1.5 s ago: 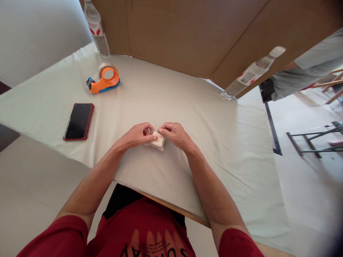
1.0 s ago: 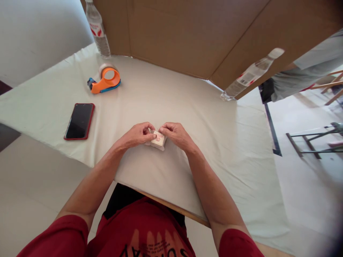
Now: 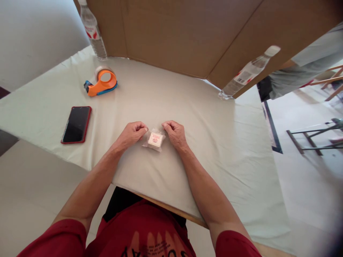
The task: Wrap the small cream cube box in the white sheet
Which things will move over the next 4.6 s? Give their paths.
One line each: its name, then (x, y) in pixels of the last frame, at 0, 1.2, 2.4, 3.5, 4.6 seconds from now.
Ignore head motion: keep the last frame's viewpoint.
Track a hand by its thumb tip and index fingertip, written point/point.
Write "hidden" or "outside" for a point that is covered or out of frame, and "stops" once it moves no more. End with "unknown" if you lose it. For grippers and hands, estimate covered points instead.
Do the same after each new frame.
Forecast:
small cream cube box with red logo: (155, 140) (155, 140) (156, 142) (158, 139) (166, 134)
white translucent wrapping sheet: (154, 141) (154, 141) (156, 143) (159, 134) (168, 126)
left hand: (148, 130)/(146, 133) (148, 131)/(148, 132) (154, 140)/(153, 137) (153, 136)/(154, 133) (153, 127)/(150, 119)
right hand: (164, 124)/(162, 128) (163, 133)/(160, 128) (163, 128)/(161, 127) (166, 120)/(167, 122) (176, 117)/(175, 123)

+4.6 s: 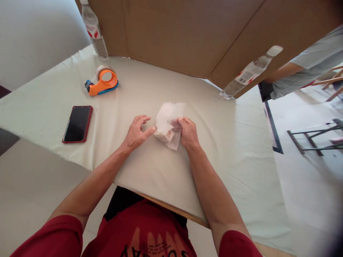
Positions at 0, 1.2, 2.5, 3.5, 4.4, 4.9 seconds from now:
small cream cube box with red logo: (167, 134) (158, 132) (192, 127) (194, 127) (192, 128) (161, 130)
white translucent wrapping sheet: (169, 126) (157, 123) (157, 134) (156, 135) stops
left hand: (154, 127)/(151, 119) (137, 123)/(138, 119) (145, 145)/(153, 127) (152, 146)/(154, 130) (153, 153)/(154, 126) (153, 146)/(153, 121)
right hand: (177, 118)/(176, 123) (168, 123)/(168, 126) (190, 129)/(190, 120) (168, 143)/(161, 131) (191, 130)/(189, 121) (162, 135)/(157, 124)

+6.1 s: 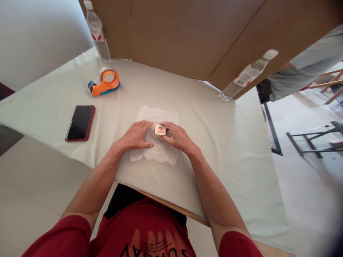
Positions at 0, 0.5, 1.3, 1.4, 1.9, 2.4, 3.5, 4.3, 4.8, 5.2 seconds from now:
white translucent wrapping sheet: (155, 136) (155, 136) (155, 136) (155, 136) (155, 136) (155, 134) (157, 126) stops
left hand: (151, 145)/(154, 124) (151, 145)/(154, 125) (152, 145)/(155, 125) (152, 145)/(155, 125) (151, 144)/(155, 125) (151, 143)/(155, 126) (149, 132)/(151, 134) (145, 127)/(145, 130) (149, 127)/(146, 130) (148, 128)/(145, 131)
right hand: (162, 137)/(159, 125) (161, 136)/(158, 124) (165, 134)/(162, 120) (167, 138)/(163, 122) (161, 157)/(162, 153) (154, 161)/(155, 157) (166, 142)/(165, 145) (170, 126)/(170, 128) (168, 124)/(168, 125) (165, 125)/(165, 127)

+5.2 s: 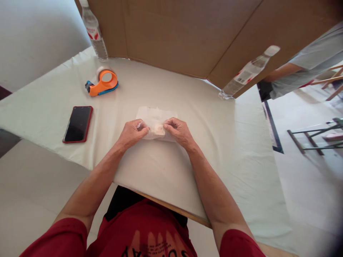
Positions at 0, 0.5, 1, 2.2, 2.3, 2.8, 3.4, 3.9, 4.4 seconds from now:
left hand: (147, 128)/(144, 131) (146, 128)/(143, 131) (145, 129)/(141, 132) (144, 127)/(138, 123) (144, 127)/(137, 123) (142, 128)/(136, 132) (143, 129)/(140, 130) (146, 126)/(142, 127) (152, 123)/(148, 125)
right hand: (164, 125)/(164, 127) (164, 128)/(165, 130) (166, 127)/(167, 130) (156, 134)/(156, 135) stops

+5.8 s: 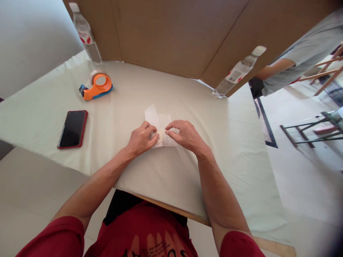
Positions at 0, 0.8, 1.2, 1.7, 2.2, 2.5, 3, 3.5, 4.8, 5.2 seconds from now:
right hand: (167, 131)/(165, 132) (167, 134)/(171, 131) (167, 134)/(174, 138) (166, 131)/(171, 136) (164, 133)/(168, 138) (164, 132)/(168, 135) (162, 130)/(162, 131) (160, 137)/(157, 131) (162, 137)/(160, 133) (161, 137)/(156, 138)

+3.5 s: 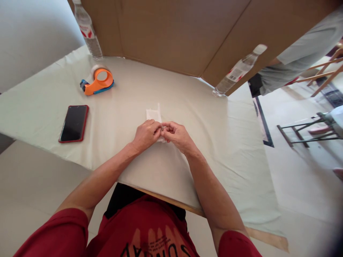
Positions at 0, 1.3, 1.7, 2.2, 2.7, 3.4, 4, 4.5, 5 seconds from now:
right hand: (162, 132)/(158, 127) (163, 133)/(161, 129) (163, 133)/(158, 133) (166, 135)/(158, 133) (163, 123)/(161, 123) (161, 117)/(162, 117) (157, 113)/(160, 114) (160, 115)/(163, 115) (161, 122)/(164, 122)

